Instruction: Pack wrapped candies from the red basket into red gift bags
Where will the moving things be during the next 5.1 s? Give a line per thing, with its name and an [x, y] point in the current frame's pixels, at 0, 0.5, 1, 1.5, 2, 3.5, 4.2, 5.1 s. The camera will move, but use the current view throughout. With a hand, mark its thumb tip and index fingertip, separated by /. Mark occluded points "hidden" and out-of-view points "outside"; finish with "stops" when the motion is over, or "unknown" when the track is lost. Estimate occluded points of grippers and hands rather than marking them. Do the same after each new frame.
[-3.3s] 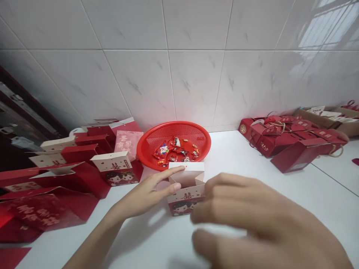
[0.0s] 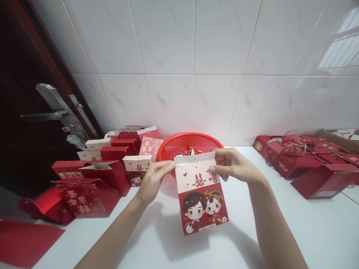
gift bag with cartoon wedding couple: [201, 194] [203, 197] [203, 201] [199, 190] [199, 191] [200, 191] [198, 191] [203, 236]
left hand: [177, 162]/[181, 175] [184, 169]/[178, 178] [182, 170]/[184, 164] [178, 172]/[182, 170] [179, 172]/[184, 170] [184, 170]/[188, 172] [185, 169]/[189, 169] [195, 198]/[195, 205]
right hand: [208, 170]/[211, 170] [208, 170]/[209, 168] [210, 172]/[203, 164] [209, 175]/[202, 169] [209, 172]/[202, 169] [205, 168]/[207, 171] [202, 165]/[207, 170] [210, 198]/[211, 206]

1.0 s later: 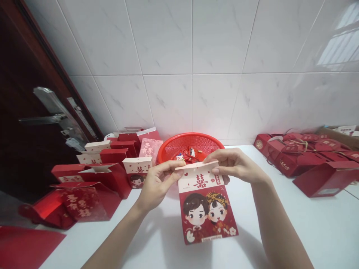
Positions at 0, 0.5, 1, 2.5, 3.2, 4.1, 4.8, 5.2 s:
gift bag with cartoon wedding couple: [205, 203] [201, 192] [201, 193] [202, 193] [200, 193] [207, 239] [207, 247] [209, 244]
left hand: [183, 172]/[185, 166] [180, 174]/[184, 172] [180, 174]/[185, 171] [186, 172]/[189, 174] [186, 170]/[190, 170] [197, 200]/[197, 207] [197, 202]/[195, 216] [196, 202]/[191, 218]
right hand: [212, 174]/[204, 165] [211, 176]/[204, 170] [211, 174]/[203, 170] [206, 169]/[209, 172] [203, 166]/[209, 171] [212, 199]/[214, 207] [212, 201]/[218, 216] [212, 200]/[219, 216]

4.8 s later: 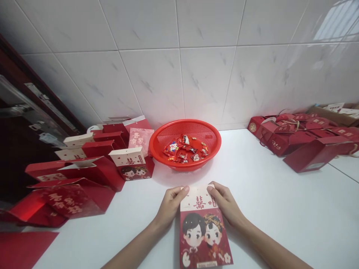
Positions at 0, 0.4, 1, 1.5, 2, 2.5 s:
gift bag with cartoon wedding couple: [203, 227] [204, 225] [204, 224] [199, 207] [199, 207] [239, 180]
left hand: [191, 188]/[190, 201] [190, 188]/[186, 203] [187, 188]/[189, 202] [187, 190]/[193, 190] [187, 190]/[193, 192] [188, 188]/[188, 183]
right hand: [207, 185]/[213, 199] [206, 184]/[213, 198] [210, 188]/[209, 197] [211, 191]/[206, 197] [212, 193]/[207, 194] [255, 168]/[252, 171]

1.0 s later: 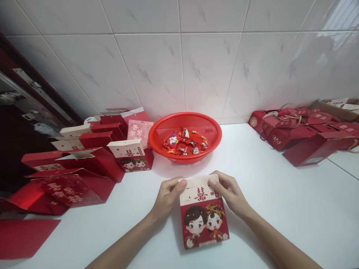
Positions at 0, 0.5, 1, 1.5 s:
gift bag with cartoon wedding couple: [203, 213] [198, 197] [198, 197] [239, 172]
left hand: [186, 179]/[188, 193] [187, 181]/[192, 181] [187, 180]/[192, 183] [188, 180]/[188, 175]
right hand: [210, 180]/[209, 188] [210, 182]/[205, 188] [211, 184]/[206, 185] [256, 160]/[251, 163]

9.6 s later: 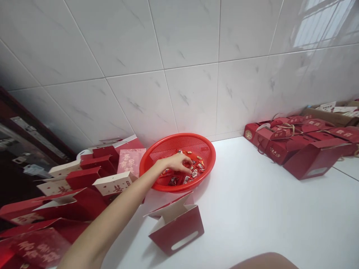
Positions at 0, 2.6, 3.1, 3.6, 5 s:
handful of wrapped candies: hidden [178, 147] [177, 145] [169, 151] [171, 156]
left hand: [189, 173]/[193, 167] [183, 147]/[181, 147] [182, 144]/[180, 144] [175, 151]/[174, 145] [173, 150]/[174, 151]

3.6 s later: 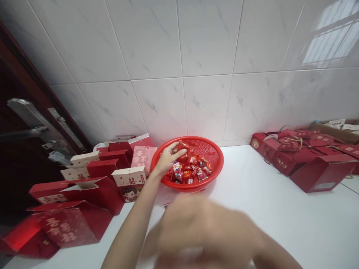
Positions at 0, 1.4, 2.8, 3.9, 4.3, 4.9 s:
left hand: [189, 151]/[186, 146] [186, 150]/[185, 152] [186, 155]/[183, 148] [183, 151]/[180, 151] [183, 151]/[179, 151] [180, 149]/[178, 148]
right hand: outside [187, 154]/[188, 157] [189, 149]/[191, 143] [201, 182]/[196, 184] [199, 184]/[190, 189] [185, 164]/[186, 166]

